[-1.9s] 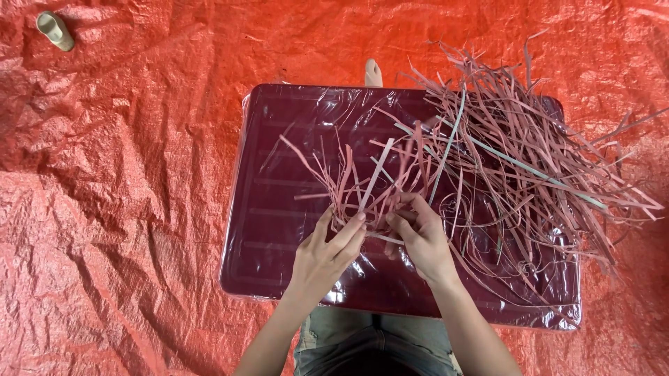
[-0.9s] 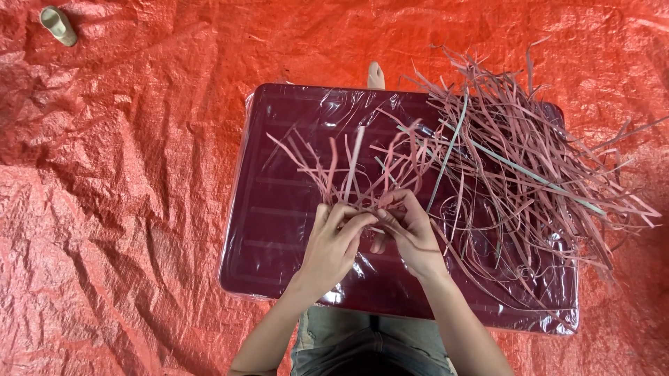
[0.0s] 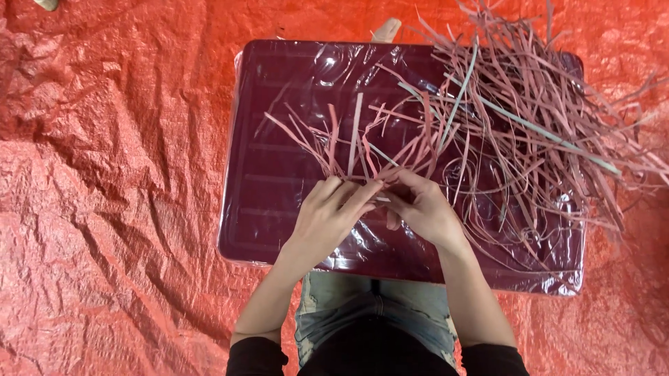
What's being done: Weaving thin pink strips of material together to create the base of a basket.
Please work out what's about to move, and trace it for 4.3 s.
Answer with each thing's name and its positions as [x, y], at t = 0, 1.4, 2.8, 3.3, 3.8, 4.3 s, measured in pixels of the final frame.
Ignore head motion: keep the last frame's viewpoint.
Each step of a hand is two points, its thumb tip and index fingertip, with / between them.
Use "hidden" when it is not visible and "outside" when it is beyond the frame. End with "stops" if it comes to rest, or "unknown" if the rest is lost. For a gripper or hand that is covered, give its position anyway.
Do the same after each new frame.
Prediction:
partly woven pink strip basket: [371, 175] [371, 191] [377, 188] [376, 185] [376, 187] [372, 179]
left hand: [373, 203]/[379, 185] [362, 216]/[374, 189] [370, 213]/[377, 189] [370, 211]/[377, 194] [365, 210]/[367, 202] [374, 192]/[373, 194]
right hand: [385, 195]/[371, 181] [385, 214]/[381, 212] [393, 208]/[389, 205] [386, 188]/[370, 168] [383, 206]/[379, 205] [387, 185]/[388, 170]

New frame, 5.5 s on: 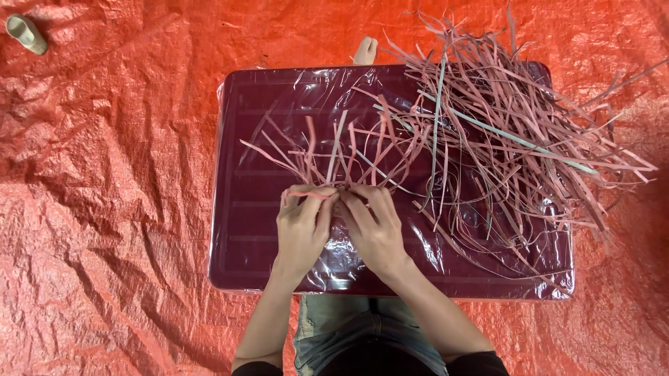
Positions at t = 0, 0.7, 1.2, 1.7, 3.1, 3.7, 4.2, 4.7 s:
partly woven pink strip basket: [340, 184] [329, 182] [329, 175] [332, 182] [334, 184] [330, 177] stops
left hand: [332, 195]/[336, 196] [311, 195]/[310, 173] [319, 194]/[342, 195] [335, 213]/[322, 187] [342, 211]/[318, 184] [330, 201]/[311, 177] [329, 185]/[328, 172] [336, 185]/[330, 181]
right hand: [342, 198]/[342, 197] [337, 191]/[335, 192] [341, 191]/[340, 190] [340, 195]/[344, 192] [360, 187]/[370, 190] [347, 180]/[360, 182] [347, 179]/[360, 182] [343, 175]/[356, 178]

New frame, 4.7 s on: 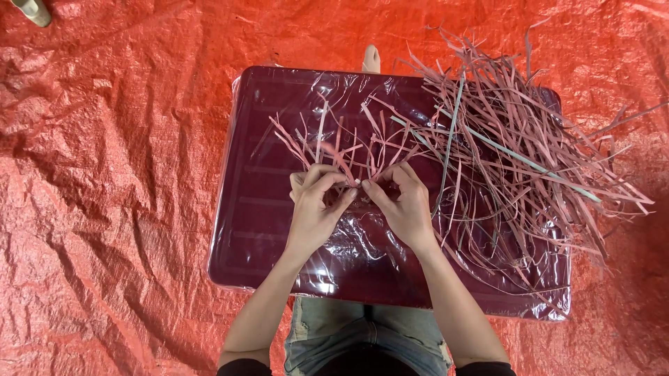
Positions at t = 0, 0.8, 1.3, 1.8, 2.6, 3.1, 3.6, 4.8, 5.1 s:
left hand: [357, 191]/[351, 186] [350, 185]/[349, 179] [355, 202]/[351, 171] [356, 196]/[353, 174] [360, 197]/[354, 176] [360, 195]/[352, 168] [351, 181]/[357, 173] [359, 188]/[357, 180] [363, 200]/[359, 181]
right hand: [364, 181]/[375, 185] [357, 177]/[363, 174] [366, 175]/[378, 158] [371, 180]/[378, 158] [372, 178]/[387, 154] stops

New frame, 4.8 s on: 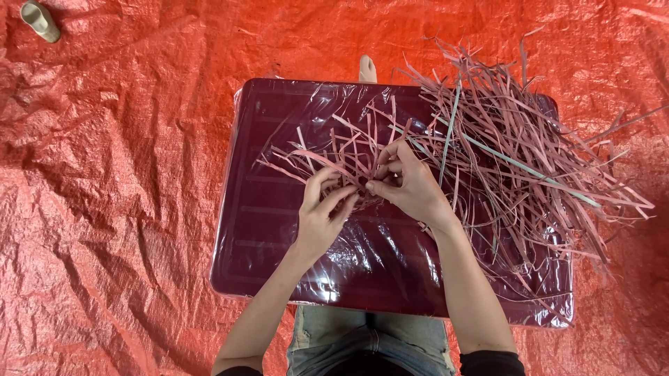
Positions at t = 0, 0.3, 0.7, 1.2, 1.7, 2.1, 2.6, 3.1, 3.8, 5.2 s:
partly woven pink strip basket: [360, 181] [363, 183] [370, 188] [369, 185] [368, 183] stops
left hand: [358, 195]/[356, 187] [362, 207]/[358, 188] [368, 215]/[369, 195] [367, 211]/[370, 196] [366, 208]/[370, 195] [363, 211]/[369, 198] [365, 208]/[372, 197] [368, 205]/[373, 196] [366, 201]/[369, 192] [372, 204]/[371, 184]
right hand: [371, 186]/[378, 163] [371, 185]/[379, 160] [374, 192]/[387, 163] [371, 191]/[384, 165] [380, 188]/[388, 165] [377, 191]/[383, 169] [377, 191]/[385, 172] [390, 189]/[390, 172] [387, 179]/[389, 173] [377, 192]/[373, 188]

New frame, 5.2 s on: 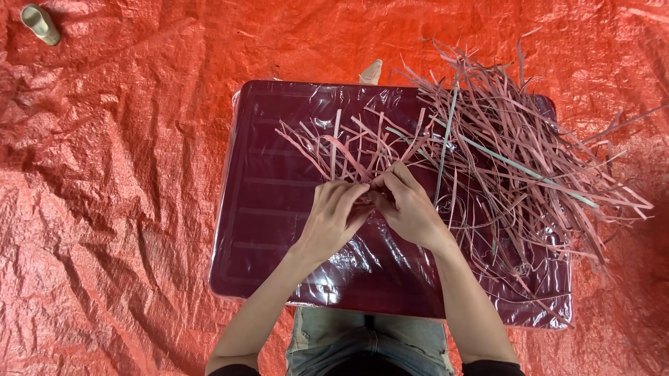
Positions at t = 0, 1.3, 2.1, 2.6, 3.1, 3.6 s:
left hand: [369, 206]/[368, 186] [361, 193]/[355, 176] [360, 193]/[360, 195] [367, 190]/[381, 186] [373, 221]/[364, 183] [368, 225]/[357, 189]

